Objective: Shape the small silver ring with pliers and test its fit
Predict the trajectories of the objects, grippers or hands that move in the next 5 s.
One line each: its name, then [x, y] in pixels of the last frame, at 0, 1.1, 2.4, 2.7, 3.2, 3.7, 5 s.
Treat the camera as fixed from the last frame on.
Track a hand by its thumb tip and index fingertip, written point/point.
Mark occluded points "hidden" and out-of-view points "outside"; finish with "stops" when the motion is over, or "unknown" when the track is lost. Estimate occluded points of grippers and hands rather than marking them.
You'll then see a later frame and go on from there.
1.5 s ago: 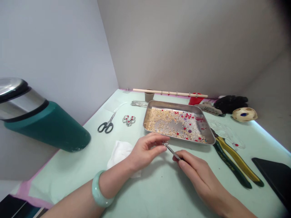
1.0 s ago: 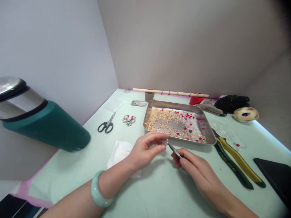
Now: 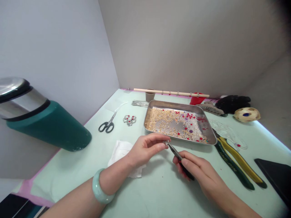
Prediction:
small silver ring: [166, 144] [163, 149] [167, 143] [167, 142] [167, 143] [165, 143] [163, 141]
left hand: [167, 146]/[171, 140] [164, 145]/[170, 146] [166, 144]/[166, 144] [165, 141]/[165, 144] [169, 148]/[167, 140] [168, 148]/[172, 141] [168, 147]/[167, 139]
right hand: [179, 157]/[175, 166] [179, 161]/[176, 168] [179, 154]/[173, 163] [178, 156]/[170, 163] [179, 160]/[173, 166] [178, 160]/[175, 166] [179, 161]/[173, 160]

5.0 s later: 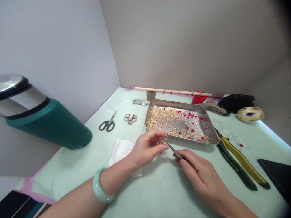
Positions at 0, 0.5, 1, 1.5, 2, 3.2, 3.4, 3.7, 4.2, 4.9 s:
left hand: [170, 147]/[168, 138] [169, 148]/[167, 139] [166, 141]/[167, 139] [166, 140]/[166, 139] [168, 143]/[167, 143] [168, 142]/[167, 144] [169, 142]/[169, 141] [169, 142]/[168, 142] [171, 145]/[169, 143] [170, 143]/[169, 143]
right hand: [181, 161]/[174, 160] [181, 160]/[174, 158] [183, 159]/[180, 155] [181, 157]/[175, 163] [180, 160]/[176, 165] [179, 156]/[171, 162] [180, 155]/[172, 160] [180, 156]/[172, 160] [181, 159]/[175, 162] [179, 158]/[173, 156]

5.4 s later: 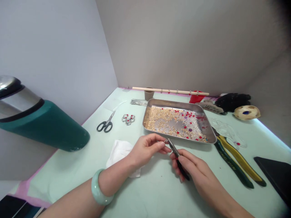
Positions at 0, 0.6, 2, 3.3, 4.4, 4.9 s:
right hand: [177, 154]/[170, 158] [178, 158]/[173, 165] [178, 157]/[175, 166] [179, 159]/[173, 158] [178, 157]/[172, 161] [178, 159]/[172, 157]

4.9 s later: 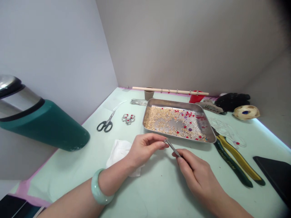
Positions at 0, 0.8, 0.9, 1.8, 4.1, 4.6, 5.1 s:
small black-handled pliers: [179, 156] [179, 156] [179, 156] [177, 157] [178, 169] stops
small silver ring: [166, 142] [167, 140] [166, 139] [166, 139] hidden hidden [286, 168]
crumpled white tissue: [122, 156] [122, 156] [122, 156] [122, 156] [122, 156] [121, 159] [119, 192]
right hand: [178, 158]/[172, 156] [179, 158]/[175, 160] [179, 160]/[176, 161] [177, 160]/[173, 161] outside [118, 178]/[114, 171] unknown

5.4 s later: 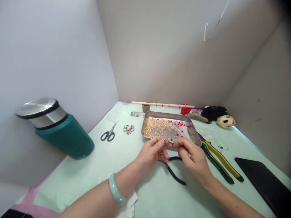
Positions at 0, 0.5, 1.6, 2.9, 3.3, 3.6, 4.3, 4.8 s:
small silver ring: [170, 144] [167, 147] [169, 150] [170, 146] [172, 144] [169, 147] [165, 150] [165, 153]
left hand: [165, 140]/[168, 144] [167, 142]/[166, 149] [166, 143]/[167, 152] [163, 140]/[167, 146] [160, 137]/[165, 135] [160, 138]/[168, 134] [149, 130]/[167, 132] [152, 133]/[174, 136]
right hand: [179, 148]/[176, 151] [170, 147]/[171, 153] [170, 154]/[168, 146] [171, 151]/[169, 144] [173, 145]/[172, 144] [169, 148]/[168, 147] [166, 153]/[165, 147] [162, 158]/[164, 161]

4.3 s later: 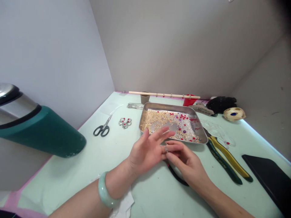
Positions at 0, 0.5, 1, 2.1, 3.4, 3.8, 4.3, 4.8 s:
small silver ring: [166, 149] [166, 154] [165, 154] [163, 147] [176, 152] [176, 147] [173, 148] [122, 123]
left hand: [148, 126]/[170, 128] [152, 130]/[178, 134] [151, 129]/[179, 135] [188, 177]/[184, 177] [196, 201]/[181, 181] [174, 155]/[176, 145] [172, 150]/[171, 147] [123, 125]/[123, 125]
right hand: [167, 153]/[166, 144] [163, 158]/[164, 161] [162, 158]/[163, 155] [182, 143]/[169, 145] [174, 155]/[172, 151] [179, 145]/[173, 139] [175, 150]/[170, 141] [173, 152]/[166, 147]

